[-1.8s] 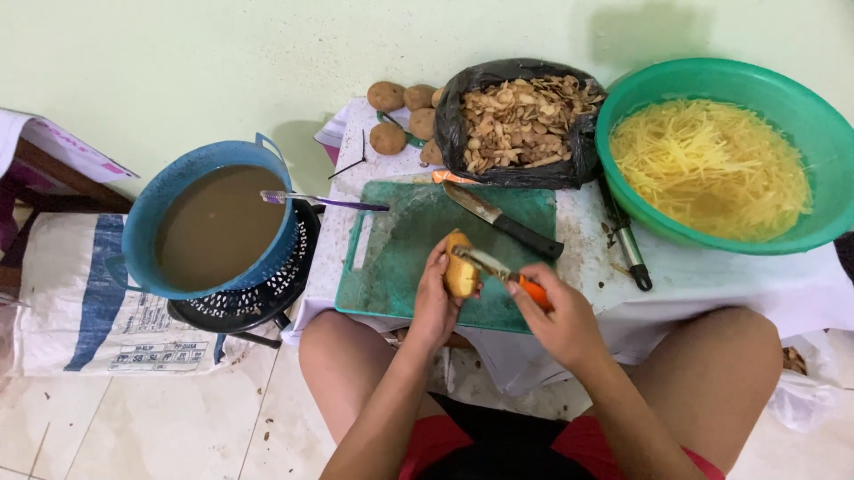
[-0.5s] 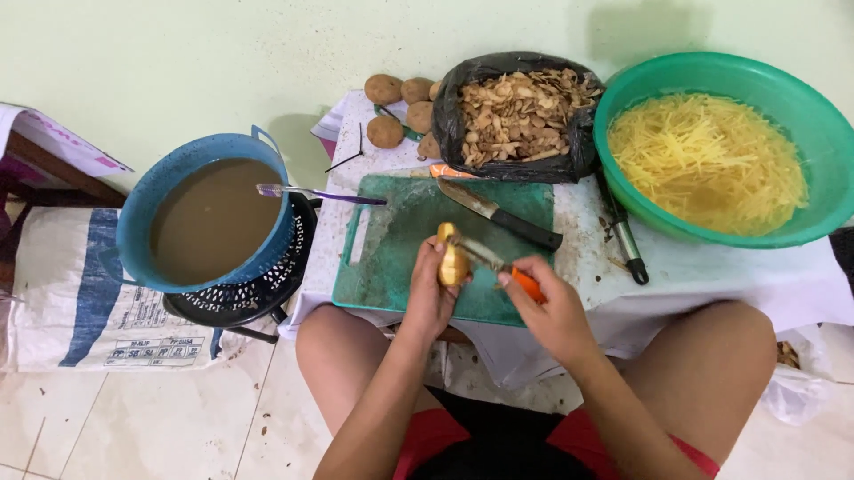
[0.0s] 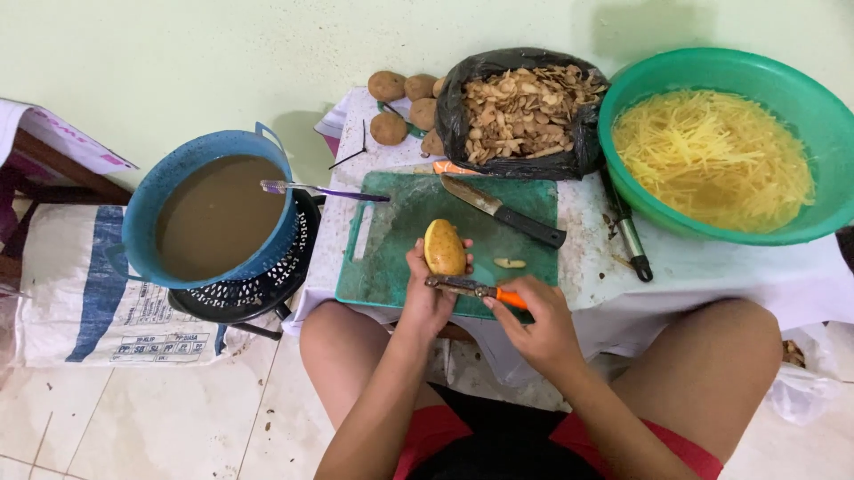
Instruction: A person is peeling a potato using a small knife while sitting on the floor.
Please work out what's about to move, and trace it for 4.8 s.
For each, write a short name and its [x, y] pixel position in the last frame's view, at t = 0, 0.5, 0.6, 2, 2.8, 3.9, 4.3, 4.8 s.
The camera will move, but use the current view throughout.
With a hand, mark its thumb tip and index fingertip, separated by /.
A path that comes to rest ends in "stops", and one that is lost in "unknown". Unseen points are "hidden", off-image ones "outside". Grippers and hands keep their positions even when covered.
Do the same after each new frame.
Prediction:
partly peeled potato: [444, 248] [448, 244] [449, 242] [451, 249] [443, 245] [454, 250] [452, 249] [461, 254]
orange-handled peeler: [491, 292] [491, 282] [490, 281] [486, 262] [492, 272] [500, 256] [486, 238] [490, 244]
left hand: [415, 237]/[452, 231] [416, 235]/[456, 233] [420, 235]/[460, 236] [427, 232]/[452, 243] [416, 228]/[450, 225] [432, 230]/[453, 233] [429, 229]/[451, 232] [439, 239]/[458, 228]
right hand: [489, 299]/[500, 292] [490, 292]/[502, 288] [488, 289]/[501, 284] [479, 270]/[494, 268] [489, 282]/[499, 280] [498, 266]/[508, 268] [481, 243]/[493, 252] [474, 250]/[486, 247]

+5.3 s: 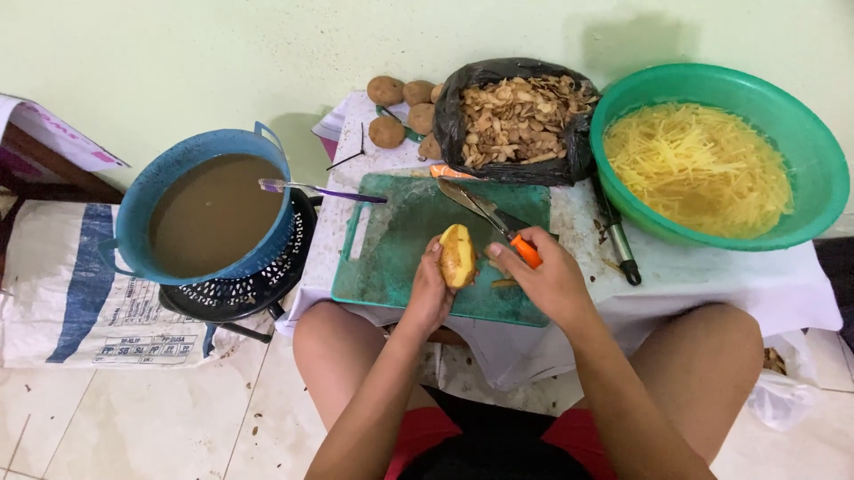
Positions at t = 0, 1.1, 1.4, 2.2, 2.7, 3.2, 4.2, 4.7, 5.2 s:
partly peeled potato: [456, 256] [457, 262] [456, 260] [461, 254] [459, 251] [464, 252] [483, 262] [476, 262] [466, 256]
orange-handled peeler: [511, 236] [498, 259] [498, 256] [506, 276] [505, 278] [503, 271] [511, 250] [523, 248] [520, 252]
left hand: [435, 242]/[454, 233] [435, 235]/[459, 241] [436, 235]/[462, 243] [437, 236]/[455, 232] [437, 234]/[458, 233] [437, 239]/[461, 234] [460, 246]/[480, 239] [455, 247]/[475, 240] [448, 240]/[467, 238]
right hand: [491, 252]/[514, 245] [498, 263]/[506, 272] [494, 257]/[503, 268] [503, 285]/[513, 286] [500, 285]/[507, 281] [499, 279]/[506, 282] [506, 254]/[513, 268] [509, 258]/[522, 261] [507, 262]/[512, 259]

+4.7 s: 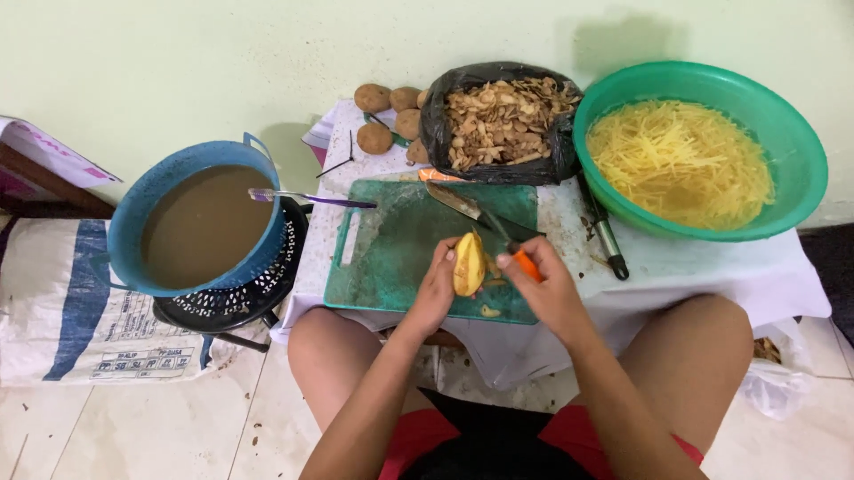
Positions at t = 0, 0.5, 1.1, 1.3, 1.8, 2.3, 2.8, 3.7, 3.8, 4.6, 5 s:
partly peeled potato: [468, 264] [459, 259] [456, 257] [460, 260] [459, 253] [454, 253] [468, 266] [465, 266] [468, 266] [461, 257] [457, 254]
orange-handled peeler: [514, 249] [511, 252] [494, 275] [496, 268] [504, 283] [498, 286] [496, 256] [506, 270] [504, 267] [513, 273] [506, 290]
left hand: [447, 250]/[467, 243] [441, 243]/[459, 241] [433, 237]/[465, 248] [442, 244]/[468, 254] [438, 239]/[452, 233] [431, 238]/[454, 238] [447, 250]/[465, 239] [446, 255]/[461, 237] [449, 257]/[459, 244] [442, 247]/[455, 235] [432, 239]/[451, 235]
right hand: [500, 260]/[514, 262] [498, 263]/[504, 260] [489, 279]/[495, 271] [490, 275]/[494, 267] [503, 292]/[511, 286] [495, 291]/[505, 294] [494, 263]/[505, 270] [499, 277]/[510, 288] [503, 276]/[514, 281] [510, 278]/[518, 288] [502, 295]/[512, 300]

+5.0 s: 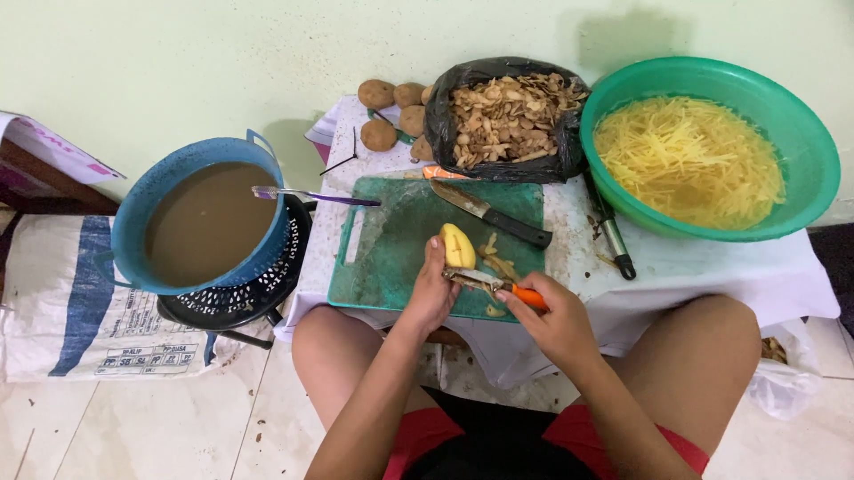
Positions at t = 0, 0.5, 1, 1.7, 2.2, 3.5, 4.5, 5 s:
orange-handled peeler: [507, 287] [503, 268] [512, 259] [506, 267] [536, 231] [539, 256] [486, 280] [492, 279]
left hand: [432, 236]/[452, 232] [435, 244]/[456, 231] [442, 241]/[460, 233] [446, 251]/[457, 237] [451, 246]/[465, 238] [431, 241]/[442, 237] [411, 235]/[447, 233] [420, 235]/[444, 233]
right hand: [503, 292]/[514, 297] [499, 275]/[512, 281] [507, 271]/[520, 273] [504, 274]/[518, 276] [526, 236]/[544, 245] [512, 256]/[548, 264] [487, 294]/[495, 276] [495, 289]/[499, 289]

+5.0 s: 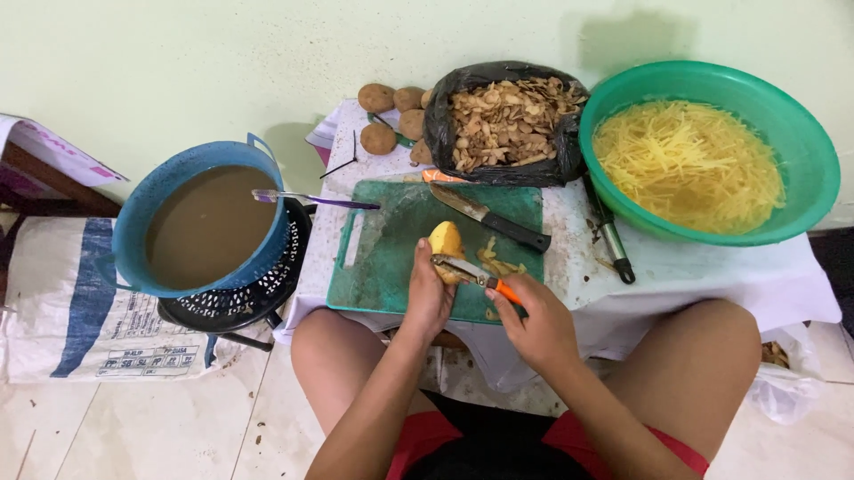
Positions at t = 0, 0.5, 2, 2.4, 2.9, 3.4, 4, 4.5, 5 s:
partly peeled potato: [446, 252] [449, 251] [451, 244] [449, 244] [451, 246] [451, 246] [459, 250] [463, 254] [472, 262]
orange-handled peeler: [491, 281] [489, 270] [500, 277] [495, 273] [495, 272] [491, 270] [506, 269] [503, 267] [536, 220]
left hand: [419, 237]/[443, 235] [422, 234]/[443, 236] [426, 236]/[440, 235] [424, 236]/[438, 236] [428, 233]/[442, 236] [427, 231]/[442, 235] [432, 239]/[452, 240] [437, 245]/[454, 244] [444, 250]/[466, 244]
right hand: [493, 291]/[498, 291] [488, 279]/[493, 272] [497, 285]/[506, 281] [490, 276]/[499, 271] [490, 276]/[499, 272] [485, 274]/[496, 273] [503, 278]/[513, 275] [499, 273]/[506, 278] [538, 223]/[540, 236]

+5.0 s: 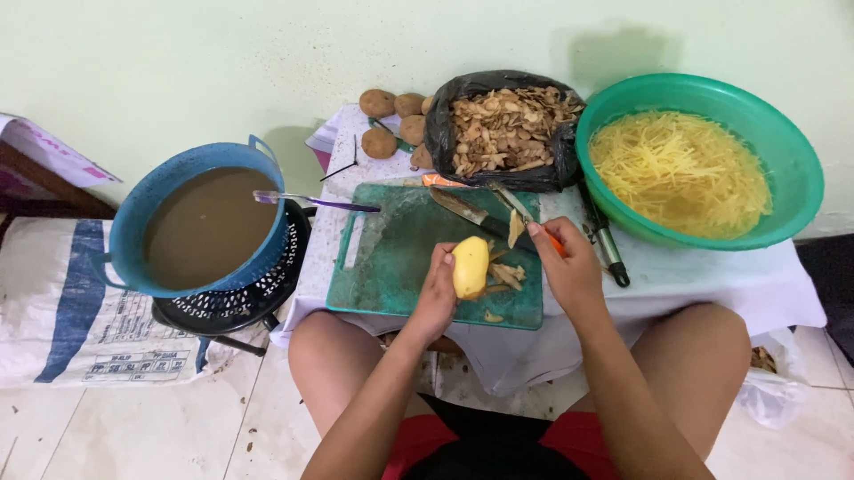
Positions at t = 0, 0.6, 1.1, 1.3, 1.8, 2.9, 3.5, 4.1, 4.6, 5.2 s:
partly peeled potato: [470, 267] [468, 258] [467, 246] [457, 247] [439, 257] [481, 280] [464, 265] [466, 263] [468, 259] [460, 265]
orange-handled peeler: [534, 225] [505, 236] [509, 229] [496, 246] [480, 270] [512, 247] [510, 274] [503, 259] [512, 249] [514, 240]
left hand: [443, 254]/[464, 249] [471, 271]/[453, 248] [461, 274]/[444, 240] [443, 257]/[437, 231] [407, 239]/[437, 234] [466, 259]/[481, 255] [436, 250]/[463, 240] [446, 250]/[447, 237] [447, 246]/[463, 233] [446, 245]/[452, 239]
right hand: [535, 229]/[537, 242] [490, 244]/[497, 244] [486, 237]/[488, 240] [482, 246]/[478, 256] [482, 280]/[485, 279] [508, 256]/[514, 255] [504, 282]/[510, 282] [499, 265]/[503, 264] [507, 258]/[511, 260] [501, 259]/[513, 251]

